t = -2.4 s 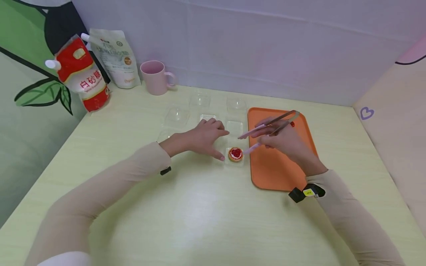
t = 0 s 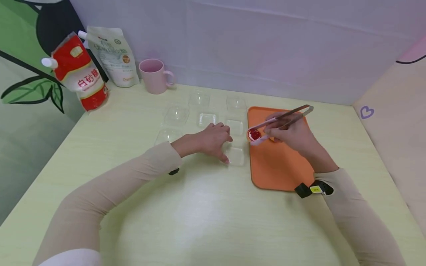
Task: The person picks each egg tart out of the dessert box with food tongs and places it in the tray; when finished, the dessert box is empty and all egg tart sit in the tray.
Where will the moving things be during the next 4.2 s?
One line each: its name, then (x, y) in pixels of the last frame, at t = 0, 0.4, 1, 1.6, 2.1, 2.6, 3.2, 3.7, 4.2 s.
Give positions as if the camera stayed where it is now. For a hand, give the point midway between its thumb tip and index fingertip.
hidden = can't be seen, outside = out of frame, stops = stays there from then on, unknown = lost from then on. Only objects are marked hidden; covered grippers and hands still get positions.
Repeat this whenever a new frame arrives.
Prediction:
metal food tongs with pink tips: (280, 123) (315, 116) (316, 123) (316, 123) (322, 120) (325, 118) (324, 110) (328, 96) (333, 113)
egg tart with red topping: (254, 135) (288, 126) (291, 134) stops
right hand: (259, 126) (292, 119) (295, 124) (296, 124) (298, 119) (306, 111) (309, 113) (316, 105) (325, 109)

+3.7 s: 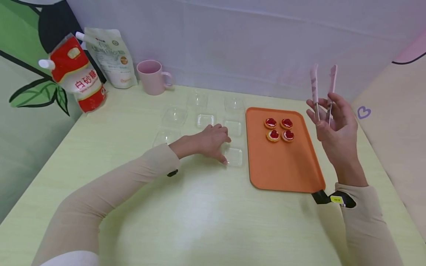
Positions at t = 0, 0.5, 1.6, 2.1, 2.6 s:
metal food tongs with pink tips: (324, 98) (329, 114) (327, 147) stops
right hand: (313, 106) (321, 110) (321, 143) (324, 144) (328, 130)

